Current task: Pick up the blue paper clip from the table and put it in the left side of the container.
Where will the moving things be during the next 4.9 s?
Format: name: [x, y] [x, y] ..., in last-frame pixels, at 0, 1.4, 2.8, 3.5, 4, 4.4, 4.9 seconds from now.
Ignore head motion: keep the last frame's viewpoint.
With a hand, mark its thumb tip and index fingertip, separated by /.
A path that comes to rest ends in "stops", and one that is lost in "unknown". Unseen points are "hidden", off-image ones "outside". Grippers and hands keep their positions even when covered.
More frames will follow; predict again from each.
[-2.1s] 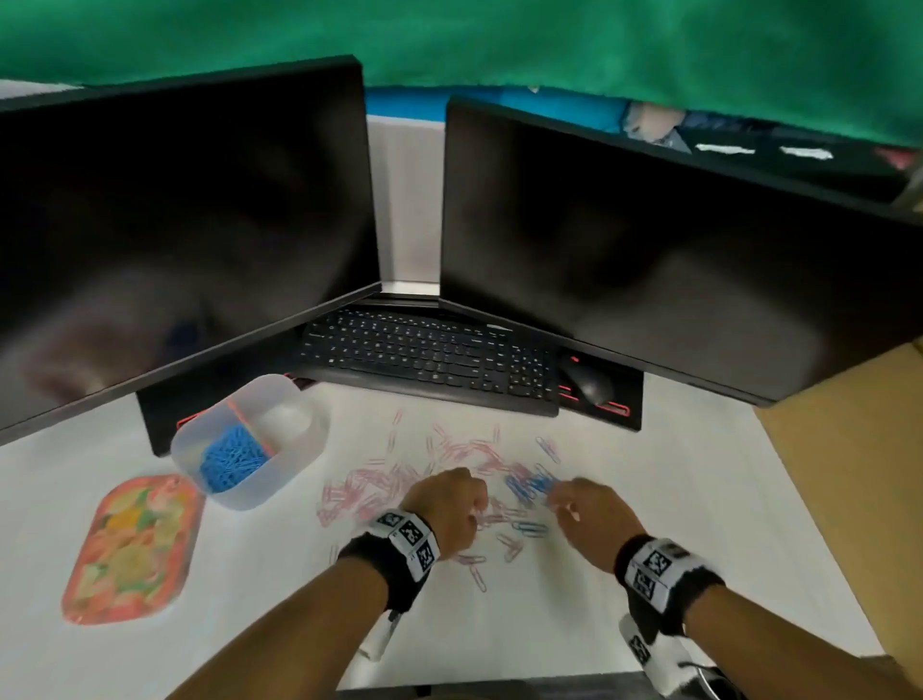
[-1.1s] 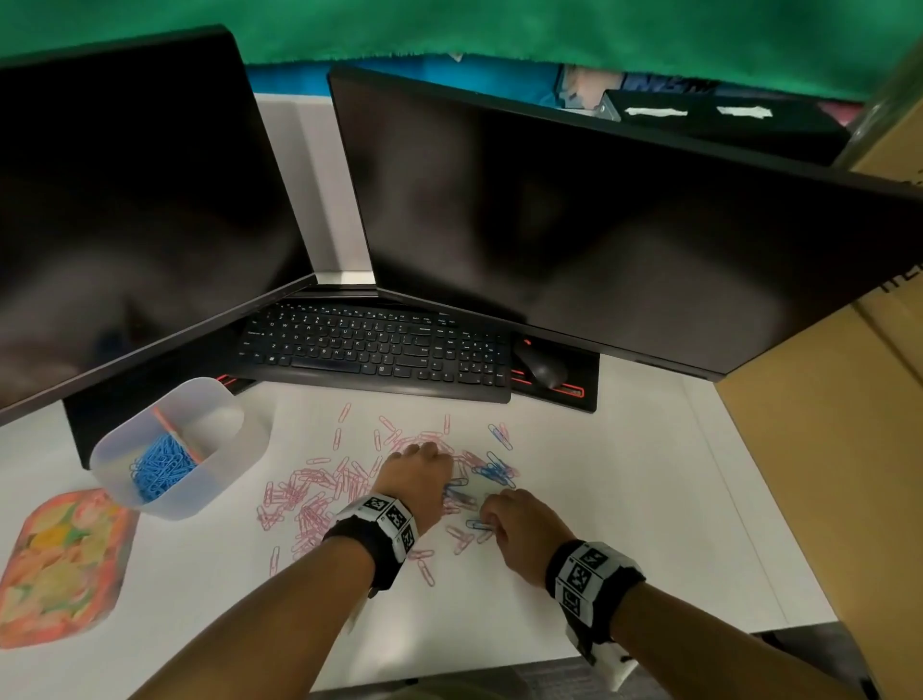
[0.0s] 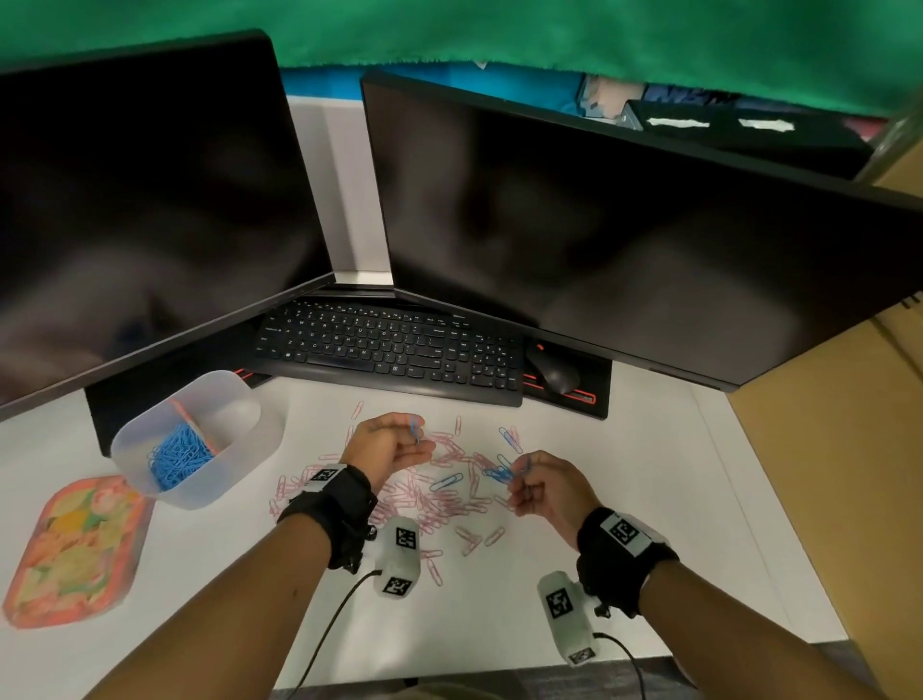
bunch of blue paper clips: [415, 432] hidden [424, 450] [297, 437] [173, 445] hidden hidden
left hand: [409, 442]/[423, 426] [446, 474]/[445, 466] [434, 427]/[445, 442] [282, 403]/[308, 411] [167, 396]/[155, 408] [420, 433]/[436, 437] [472, 468]/[473, 468]
right hand: [527, 484]/[513, 472] [526, 430]/[531, 437] [509, 432]/[510, 446] [404, 376]/[393, 387] [492, 434]/[485, 442] [527, 457]/[519, 455] [519, 466]/[511, 457]

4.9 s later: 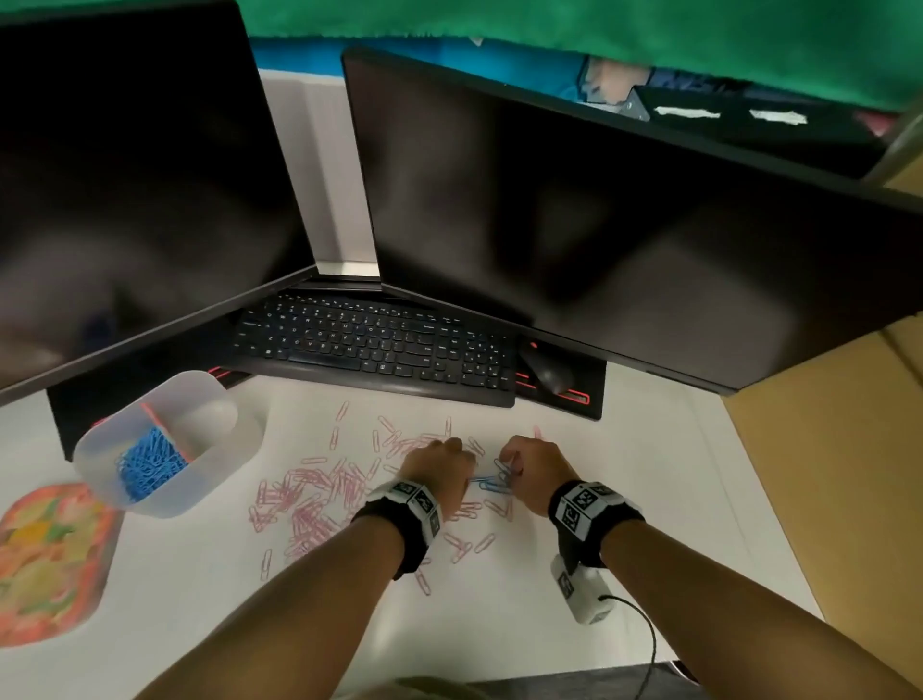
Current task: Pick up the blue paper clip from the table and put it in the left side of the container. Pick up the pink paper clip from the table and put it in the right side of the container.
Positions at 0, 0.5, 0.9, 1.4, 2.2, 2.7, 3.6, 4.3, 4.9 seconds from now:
bunch of blue paper clips: hidden [458, 457] [435, 430] [471, 434] [477, 468] [480, 487] [319, 446] hidden hidden
bunch of blue paper clips: [495, 481] [495, 481] [495, 481] [503, 472] [514, 477] [510, 469] [417, 436] hidden hidden
left hand: [463, 474]/[463, 473] [436, 457]/[459, 448] [423, 446]/[443, 441] [459, 456]/[474, 454] [490, 474]/[488, 472] [466, 479]/[469, 479] [328, 418]/[327, 440] [84, 429]/[103, 423] [282, 499]/[285, 448]
right hand: [511, 471]/[503, 461] [505, 466]/[500, 456] [529, 446]/[518, 455] [506, 462]/[500, 452] [528, 449]/[525, 453] [523, 470]/[506, 457] [404, 424]/[409, 440] [104, 442]/[90, 445] [493, 465]/[519, 427]

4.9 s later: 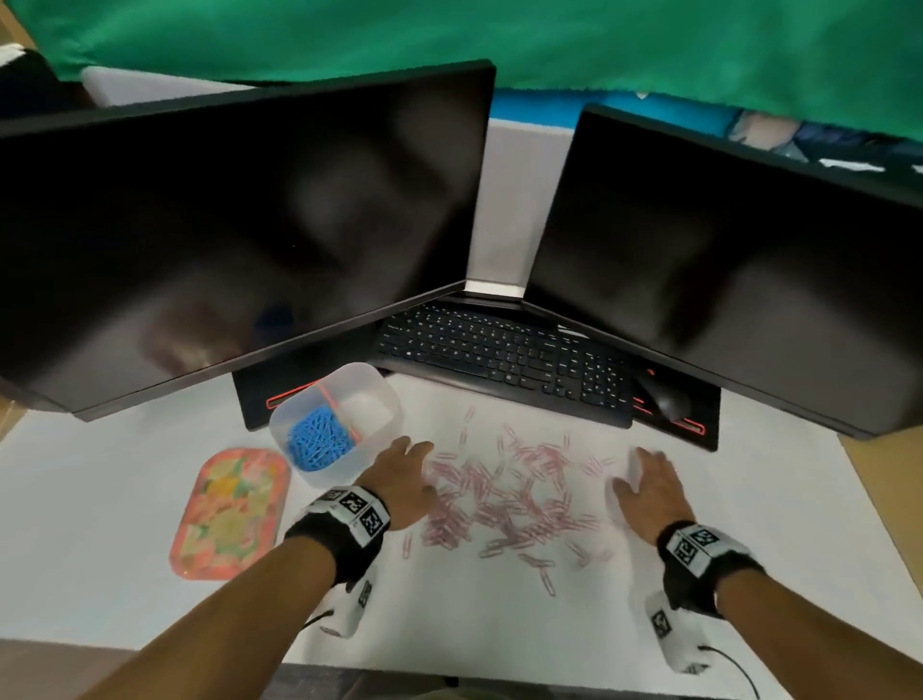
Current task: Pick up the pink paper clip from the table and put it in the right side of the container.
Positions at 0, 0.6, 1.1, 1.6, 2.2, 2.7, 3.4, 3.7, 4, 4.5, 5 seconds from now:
handful of pink paper clips: [502, 502] [502, 502] [502, 502] [502, 502] [502, 502] [502, 502] [514, 510] [511, 509] [532, 510] [511, 519] [528, 519]
left hand: [432, 485]/[429, 440] [466, 554]/[468, 472] [447, 506]/[464, 500] [445, 470]/[464, 461] [365, 398]/[380, 395] [422, 545]/[414, 483] [473, 498]/[463, 440] [490, 485]/[491, 422] [510, 506]/[527, 459] [431, 526]/[433, 470] [512, 537]/[510, 490]
right hand: [617, 482]/[640, 449] [567, 498]/[574, 438] [583, 490]/[561, 488] [576, 489]/[560, 487] [577, 501]/[561, 481] [629, 548]/[640, 479] [632, 526]/[648, 477] [573, 536]/[571, 482] [576, 471]/[581, 425] [579, 518]/[551, 467] [541, 543]/[554, 484]

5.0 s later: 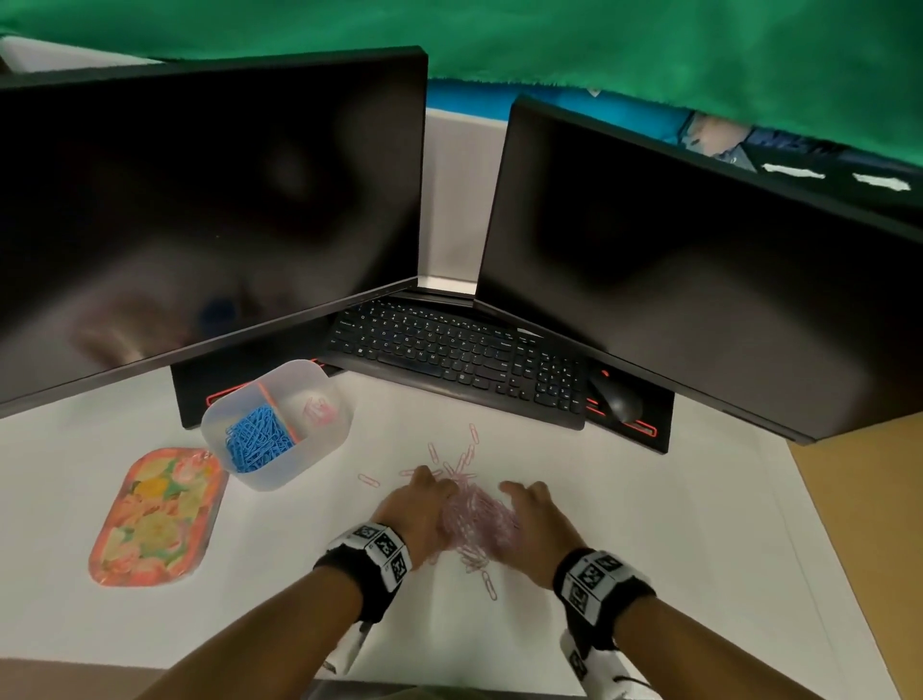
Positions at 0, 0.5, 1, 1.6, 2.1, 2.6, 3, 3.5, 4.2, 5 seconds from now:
bunch of pink paper clips: hidden [450, 504] [369, 424] [291, 386] hidden hidden hidden hidden hidden hidden
bunch of pink paper clips: hidden [480, 502] [497, 501] [471, 472] [321, 381] [307, 409] stops
bunch of pink paper clips: hidden hidden hidden hidden hidden hidden hidden [464, 526] [464, 496] [353, 385]
handful of pink paper clips: [476, 520] [465, 521] [451, 519] [451, 519] [451, 519] [451, 519] [449, 531] [466, 536] [466, 548] [466, 548]
left hand: [453, 539]/[455, 490] [429, 504]/[449, 498] [379, 429]/[387, 415] [303, 390]/[303, 377] [293, 504]/[301, 493] [376, 525]/[372, 461] [418, 556]/[443, 489] [436, 553]/[436, 500] [430, 507]/[439, 501] [428, 516]/[411, 481]
right hand: [481, 545]/[500, 484] [498, 506]/[488, 517] [498, 508]/[486, 511] [461, 487]/[455, 483] [301, 388]/[296, 381] [478, 448]/[467, 419] [466, 533]/[438, 487] [485, 568]/[488, 492] [472, 499]/[464, 509] [354, 397]/[343, 388]

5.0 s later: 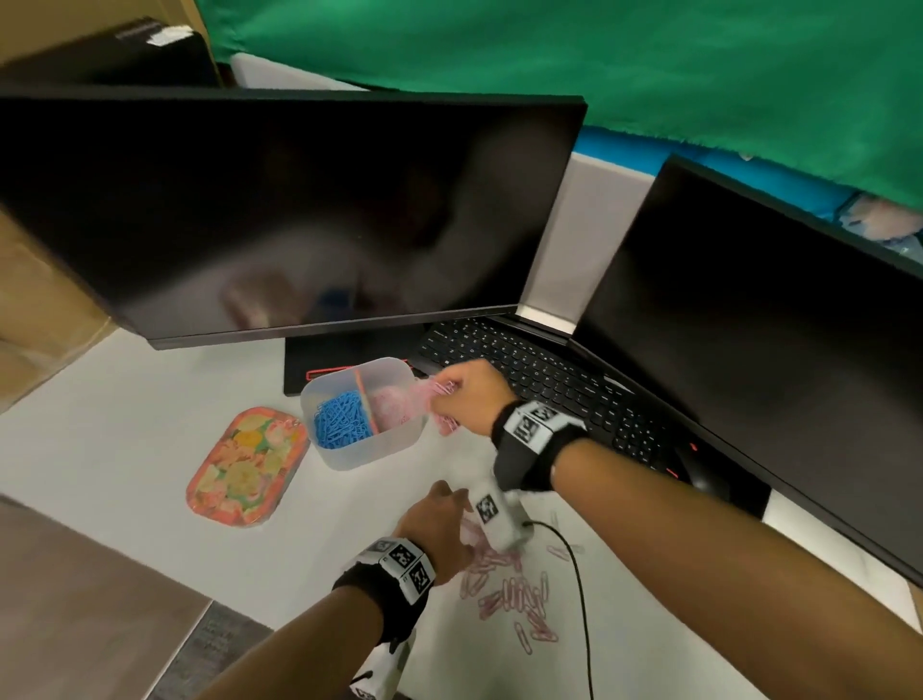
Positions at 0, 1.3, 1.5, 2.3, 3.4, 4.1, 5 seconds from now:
bunch of pink paper clips: [437, 394] [390, 405] stops
handful of pink paper clips: [502, 582] [500, 566] [504, 570] [511, 590] [511, 549] [477, 492] [423, 482]
left hand: [477, 541]/[467, 501] [461, 535]/[485, 477] [461, 569]/[500, 516] [488, 606]/[529, 543] [502, 537]/[510, 535] [479, 473]/[503, 477] [436, 461]/[442, 473]
right hand: [436, 406]/[428, 395] [528, 537]/[506, 489] [546, 540]/[538, 483] [545, 614]/[537, 540] [517, 540]/[513, 550] [500, 492]/[476, 468] [493, 523]/[467, 476]

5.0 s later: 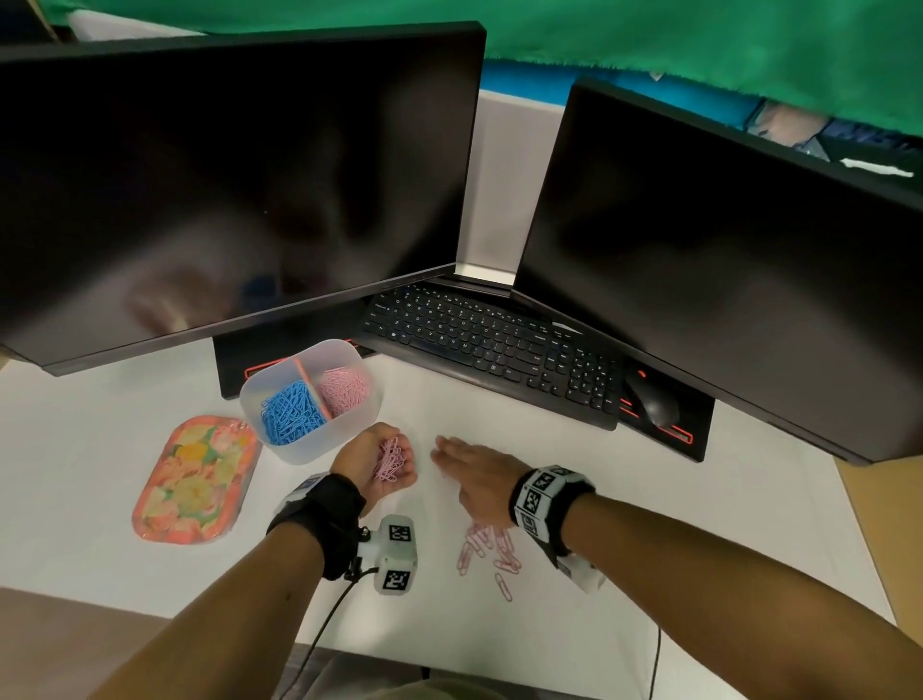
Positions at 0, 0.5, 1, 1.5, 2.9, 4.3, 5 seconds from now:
handful of pink paper clips: [389, 459] [406, 466] [403, 464] [416, 468] [426, 454] [343, 388] [343, 388]
left hand: [399, 436]/[406, 447] [412, 441]/[430, 454] [411, 441]/[428, 454] [424, 446]/[442, 459] [421, 434]/[448, 436] [451, 471]/[467, 447] [485, 505]/[487, 505]
right hand: [465, 484]/[434, 444] [492, 626]/[458, 591] [554, 667]/[505, 620] [507, 550]/[486, 483] [447, 445]/[419, 429] [507, 542]/[495, 482] [511, 523]/[512, 531]

